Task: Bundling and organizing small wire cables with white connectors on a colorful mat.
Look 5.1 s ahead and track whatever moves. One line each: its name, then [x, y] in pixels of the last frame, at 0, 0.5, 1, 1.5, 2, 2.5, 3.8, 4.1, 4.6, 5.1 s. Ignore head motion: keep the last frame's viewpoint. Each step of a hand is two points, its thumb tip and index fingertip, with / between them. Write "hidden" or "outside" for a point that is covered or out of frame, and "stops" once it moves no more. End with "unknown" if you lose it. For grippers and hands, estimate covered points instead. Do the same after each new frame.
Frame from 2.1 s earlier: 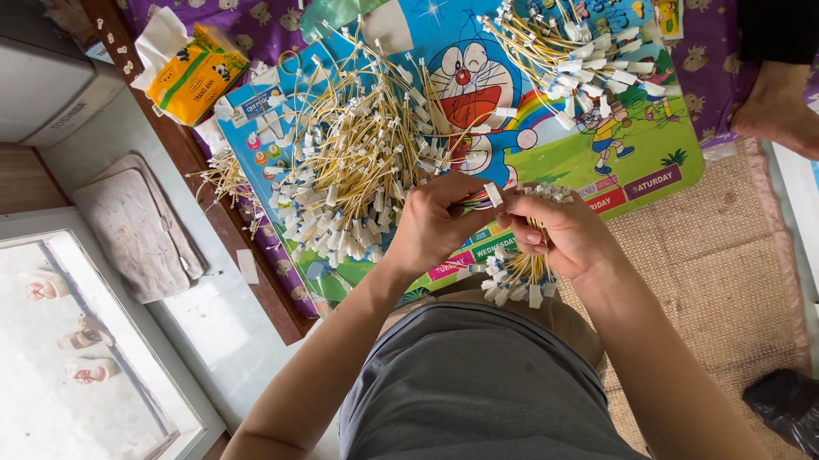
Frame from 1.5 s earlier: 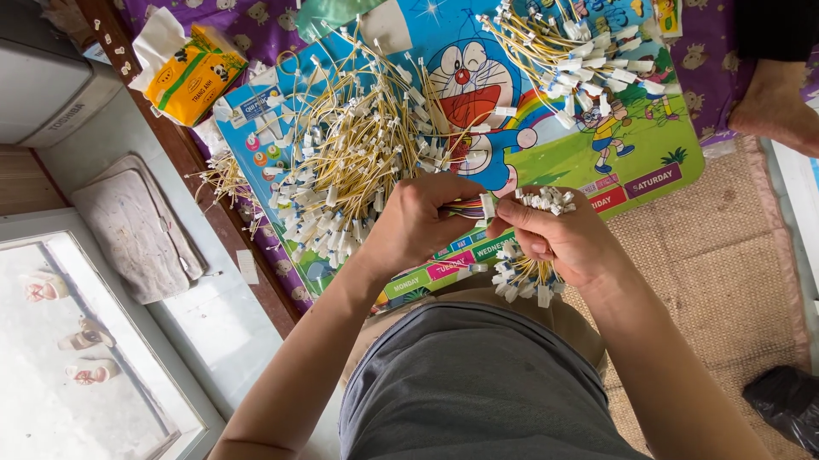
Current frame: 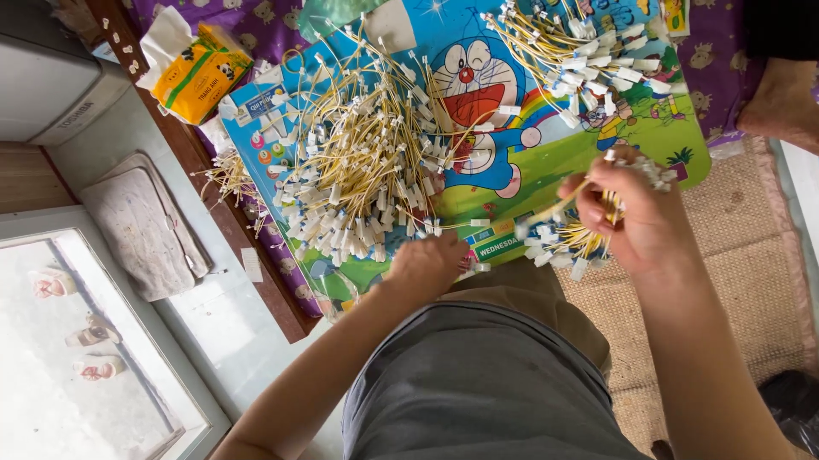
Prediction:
large bundle of yellow wires with white connectors: [594, 220] [575, 229] [559, 240] [608, 215] [536, 231] [526, 245] [532, 247] [529, 247] [540, 236] [539, 236]
white connector with multicolored wires: [456, 192] [427, 167] [433, 158] [458, 167] [486, 177] [480, 193] [470, 214] [471, 224] [470, 219] [432, 172]
left hand: [441, 272]/[454, 257] [443, 182]/[443, 192] [454, 164]/[457, 172] [470, 182]/[466, 182] [484, 191]/[489, 187] [485, 212]/[484, 200] [470, 208]/[483, 197] [470, 212]/[488, 202] [466, 223]/[481, 206] [460, 210]/[459, 181]
right hand: [592, 171]/[604, 187] [557, 190]/[554, 199] [540, 206]/[530, 195] [597, 169]/[588, 162] [501, 195]/[497, 198] [496, 207]/[490, 208] [498, 209]/[483, 215] [493, 209]/[480, 216] [495, 210]/[483, 216] [521, 192]/[512, 195]

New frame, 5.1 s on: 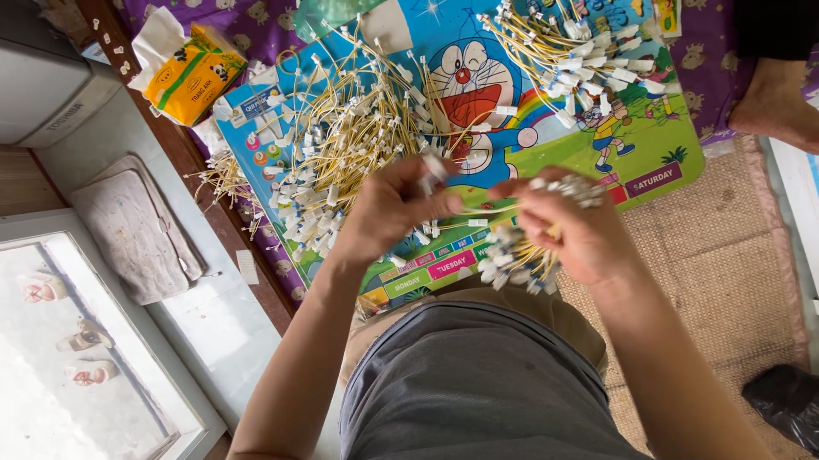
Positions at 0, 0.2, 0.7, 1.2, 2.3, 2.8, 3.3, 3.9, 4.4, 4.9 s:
large bundle of yellow wires with white connectors: [540, 235] [588, 215] [554, 232] [587, 213] [541, 254] [547, 248] [540, 247] [544, 240] [604, 214] [540, 242]
white connector with multicolored wires: [433, 171] [441, 166] [464, 135] [476, 183] [502, 221] [487, 216] [485, 225] [489, 217] [447, 221] [398, 148]
left hand: [461, 209]/[460, 180] [430, 167]/[432, 180] [477, 146]/[472, 170] [468, 192]/[468, 193] [509, 212]/[517, 200] [492, 216]/[505, 203] [489, 215]/[505, 201] [501, 221]/[510, 203] [446, 219]/[437, 225] [422, 152]/[425, 164]
right hand: [522, 191]/[513, 194] [577, 177]/[595, 183] [523, 187]/[521, 181] [567, 165]/[570, 153] [523, 204]/[508, 210] [515, 211]/[502, 195] [502, 211]/[494, 213] [504, 214]/[496, 214] [620, 150]/[625, 160] [511, 201]/[496, 189]

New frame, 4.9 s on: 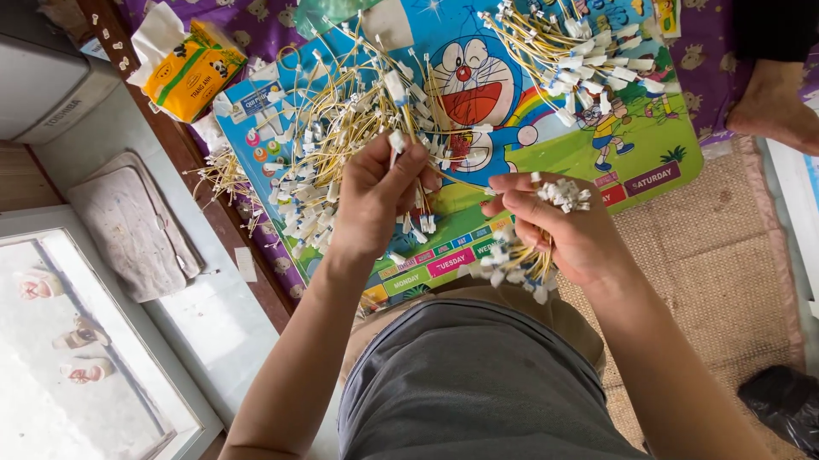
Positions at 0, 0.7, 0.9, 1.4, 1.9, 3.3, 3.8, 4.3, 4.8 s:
large bundle of yellow wires with white connectors: [537, 240] [650, 222] [647, 220] [600, 253] [523, 286] [478, 233] [494, 192] [460, 232] [577, 68]
white connector with multicolored wires: [397, 146] [457, 157] [469, 159] [495, 164] [478, 211] [400, 225] [406, 198] [398, 206] [386, 196]
left hand: [420, 150]/[423, 162] [503, 184]/[511, 174] [491, 184]/[504, 174] [497, 174]/[484, 187] [490, 231]/[490, 229] [405, 227]/[404, 208] [410, 200]/[417, 172] [407, 204]/[399, 180] [382, 199]/[395, 187]
right hand: [509, 200]/[494, 188] [644, 162]/[646, 170] [641, 159]/[648, 166] [580, 208]/[580, 216] [509, 227]/[489, 227] [430, 210]/[432, 217] [450, 188]/[446, 191] [419, 191]/[407, 200] [538, 32]/[555, 47]

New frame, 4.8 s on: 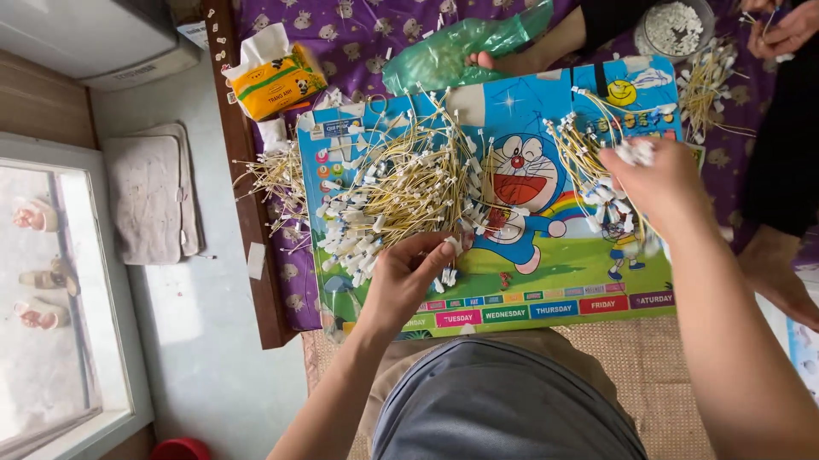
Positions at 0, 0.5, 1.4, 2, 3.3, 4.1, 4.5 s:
large bundle of yellow wires with white connectors: [630, 192] [599, 163] [621, 168] stops
white connector with multicolored wires: [450, 245] [378, 258] hidden hidden [505, 274] [496, 261] [509, 276]
small bunch of yellow wires with white connectors: hidden hidden [504, 210] [585, 249] [498, 304] [522, 273] [530, 285]
left hand: [450, 248]/[457, 240] [401, 267]/[372, 292] [495, 270]/[502, 259] [477, 261]/[496, 254] [509, 284]/[505, 286] [501, 272]/[496, 267] [510, 280]/[520, 270]
right hand: [603, 153]/[613, 168] [561, 154]/[630, 84] [514, 191]/[506, 189] [658, 242]/[651, 235] [521, 283]/[512, 290] [529, 268]/[520, 275] [528, 279]/[519, 283]

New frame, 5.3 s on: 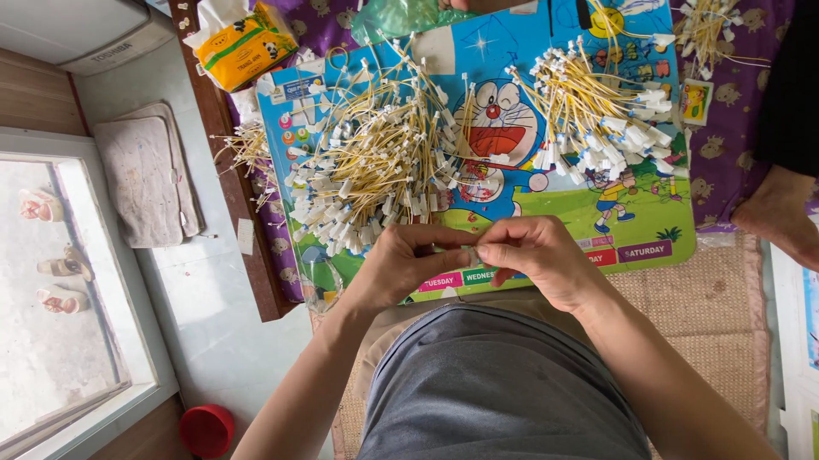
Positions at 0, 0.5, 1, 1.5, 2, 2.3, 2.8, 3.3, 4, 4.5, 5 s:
white connector with multicolored wires: [468, 254] [395, 184] [476, 211] [484, 209] [492, 206] [482, 221] [469, 237] [465, 232] [425, 188] [407, 175] [469, 230]
small bunch of yellow wires with white connectors: [484, 256] [540, 269] [533, 234] [547, 251] [520, 250] [522, 250] [526, 255] [528, 252] [542, 239] [561, 230] [538, 246]
left hand: [469, 262]/[473, 242] [397, 186]/[399, 179] [469, 208]/[476, 202] [477, 206]/[480, 209] [493, 214]/[490, 208] [484, 226]/[487, 216] [472, 234]/[483, 225] [490, 254]/[493, 227] [443, 200]/[423, 192] [418, 185]/[413, 191] [487, 244]/[476, 263]
right hand: [479, 254]/[474, 255] [525, 202]/[533, 201] [493, 209]/[490, 202] [519, 235]/[510, 233] [503, 219]/[495, 220] [498, 228]/[489, 227] [494, 228]/[484, 234] [494, 227]/[483, 234] [522, 217]/[531, 225] [557, 182]/[536, 180] [515, 232]/[499, 212]

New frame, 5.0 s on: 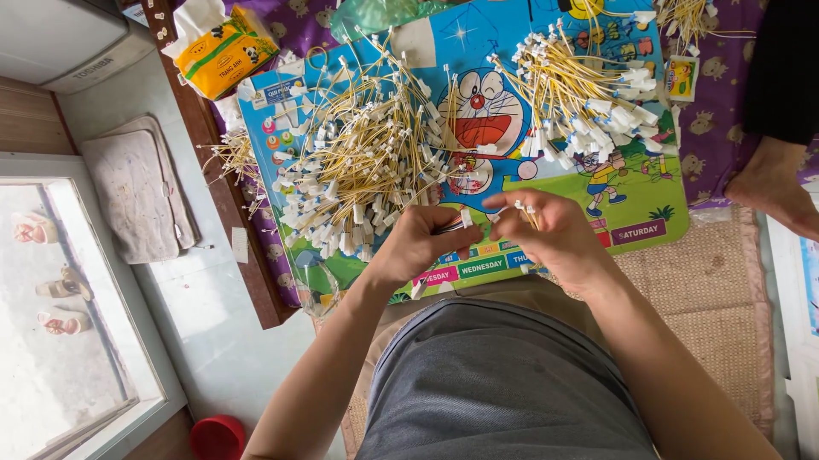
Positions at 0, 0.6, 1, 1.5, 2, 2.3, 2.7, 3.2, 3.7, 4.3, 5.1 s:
white connector with multicolored wires: [459, 221] [482, 238] [473, 222] [469, 205] [454, 213] [453, 212] [454, 219] [453, 229] [450, 233] [389, 188] [431, 193]
small bunch of yellow wires with white connectors: [530, 233] [556, 244] [525, 256] [515, 253] [508, 252] [515, 236] [527, 228] [520, 234] [522, 229] [521, 235] [530, 216]
left hand: [479, 234]/[469, 254] [466, 241]/[470, 241] [479, 236]/[469, 245] [483, 218]/[478, 227] [475, 218]/[472, 227] [470, 223]/[470, 220] [457, 227]/[465, 214] [455, 231]/[468, 219] [452, 247]/[471, 211] [402, 202]/[389, 191] [428, 202]/[436, 186]
right hand: [505, 220]/[489, 201] [523, 235]/[515, 239] [487, 235]/[479, 244] [493, 218]/[479, 222] [487, 214]/[476, 217] [482, 220]/[474, 223] [486, 229]/[482, 193] [478, 227]/[467, 226] [481, 227]/[473, 232] [489, 237]/[491, 245] [494, 198]/[488, 196]

